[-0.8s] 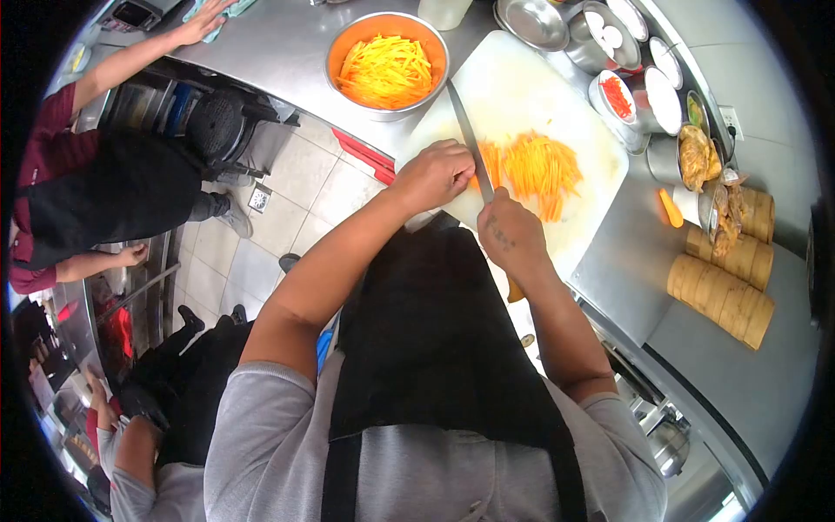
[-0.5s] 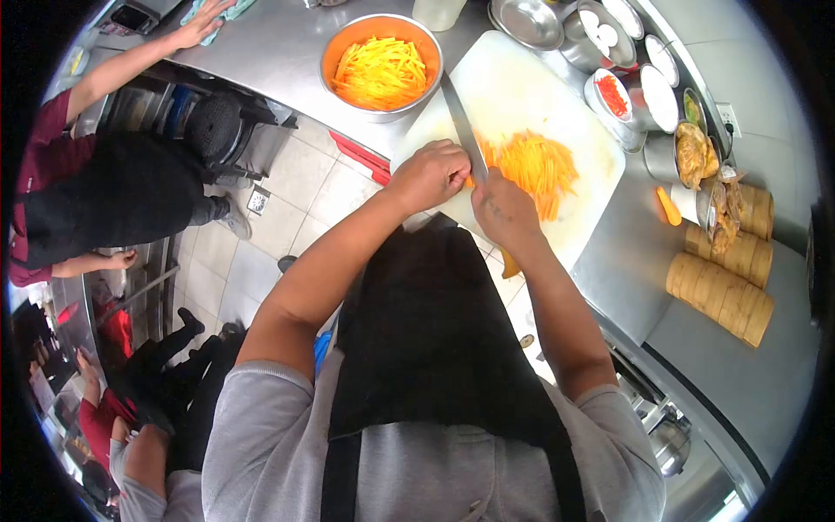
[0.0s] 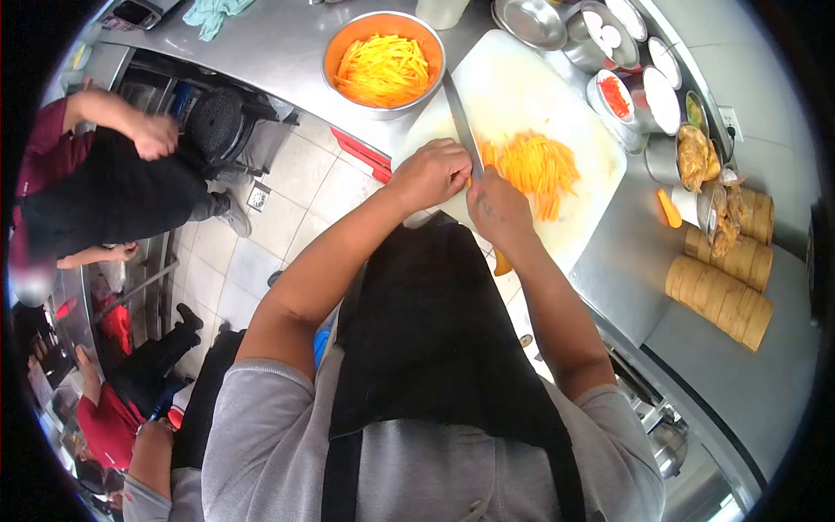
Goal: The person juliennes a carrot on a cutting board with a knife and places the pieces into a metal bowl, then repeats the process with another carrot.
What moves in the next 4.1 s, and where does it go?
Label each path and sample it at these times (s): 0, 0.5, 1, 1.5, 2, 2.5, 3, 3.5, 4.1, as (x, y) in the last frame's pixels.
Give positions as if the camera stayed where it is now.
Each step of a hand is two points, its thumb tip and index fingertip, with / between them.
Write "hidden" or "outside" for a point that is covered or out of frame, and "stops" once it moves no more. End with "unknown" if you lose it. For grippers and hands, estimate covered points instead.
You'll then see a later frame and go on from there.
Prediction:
chef's knife with yellow-orange handle: (475, 164) (476, 170) (546, 170) (580, 203) (638, 203) (611, 238) (591, 142) stops
metal bowl of carrot strips: (384, 64) (384, 64) (384, 64) (384, 64) (384, 64) (384, 64) (381, 63) (369, 75) (449, 168)
pile of julienned carrot: (535, 167) (535, 167) (538, 173) (557, 184) (564, 191) (545, 176) (531, 170) (522, 163) (533, 163)
left hand: (462, 171)/(458, 170) (462, 171)/(457, 170) (517, 204)/(522, 165) (570, 233)/(574, 173) (586, 239)/(573, 188) (569, 231)/(558, 186) (391, 104)/(359, 123) (342, 95)/(340, 93) (410, 197)/(412, 203)
right hand: (477, 182)/(486, 185) (472, 189)/(483, 192) (563, 213)/(579, 195) (618, 225)/(620, 216) (662, 230)/(665, 215) (640, 256)/(631, 246) (610, 180)/(615, 163) (504, 161)/(550, 128) (544, 171)/(545, 135)

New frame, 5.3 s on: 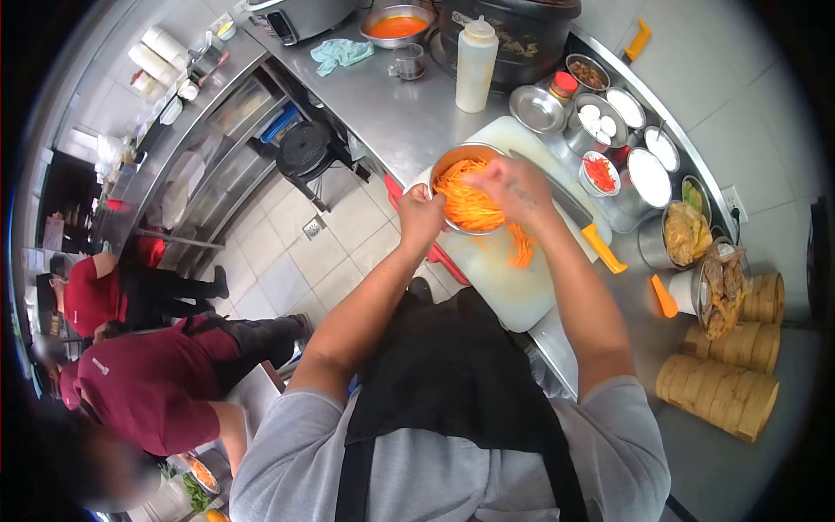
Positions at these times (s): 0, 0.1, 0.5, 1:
metal bowl of carrot strips: (472, 189) (476, 192) (422, 202) (377, 275)
pile of julienned carrot: (483, 193) (474, 196) (514, 234) (517, 235)
left hand: (441, 192)/(440, 194) (443, 194)/(443, 194) (387, 211)/(388, 209) (348, 290)/(348, 285)
right hand: (475, 176)/(491, 180) (457, 184)/(468, 169) (505, 181)/(511, 175) (507, 262)/(540, 216)

